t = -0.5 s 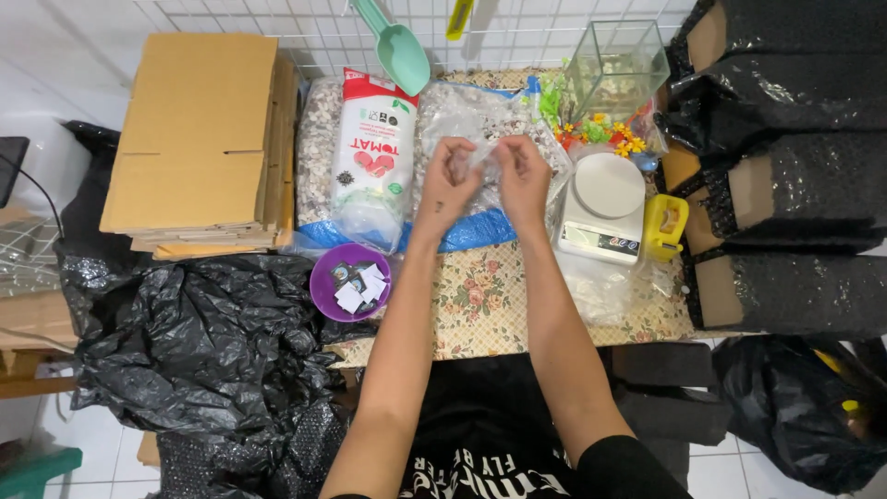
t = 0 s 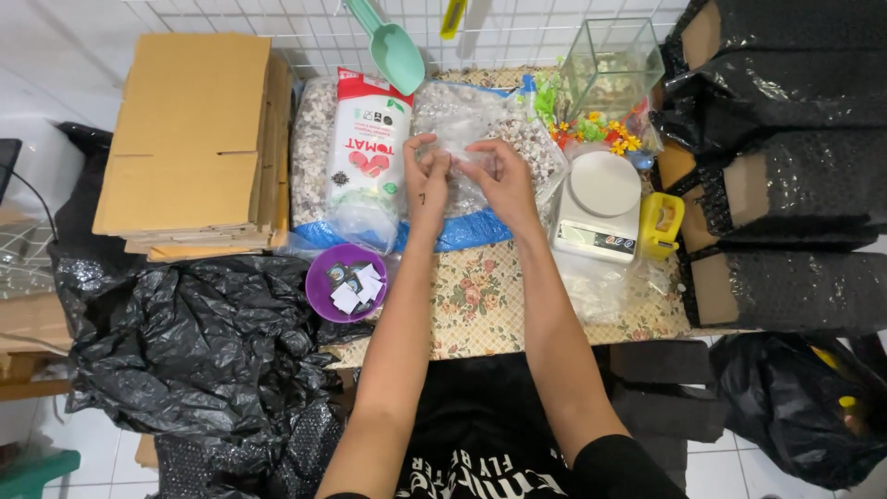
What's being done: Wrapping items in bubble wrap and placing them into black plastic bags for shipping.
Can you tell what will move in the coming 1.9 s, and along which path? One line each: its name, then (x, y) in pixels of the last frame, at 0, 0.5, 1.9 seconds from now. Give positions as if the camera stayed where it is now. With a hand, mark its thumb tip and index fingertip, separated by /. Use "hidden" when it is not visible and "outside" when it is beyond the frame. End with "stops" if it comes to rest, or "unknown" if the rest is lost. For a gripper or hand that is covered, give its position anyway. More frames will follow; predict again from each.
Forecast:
clear plastic bag: (459, 155) (484, 162) (460, 151)
left hand: (443, 158)/(433, 139) (475, 174)/(465, 143) (439, 164)/(453, 153)
right hand: (459, 167)/(468, 150) (506, 138)/(509, 128) (472, 158)/(464, 153)

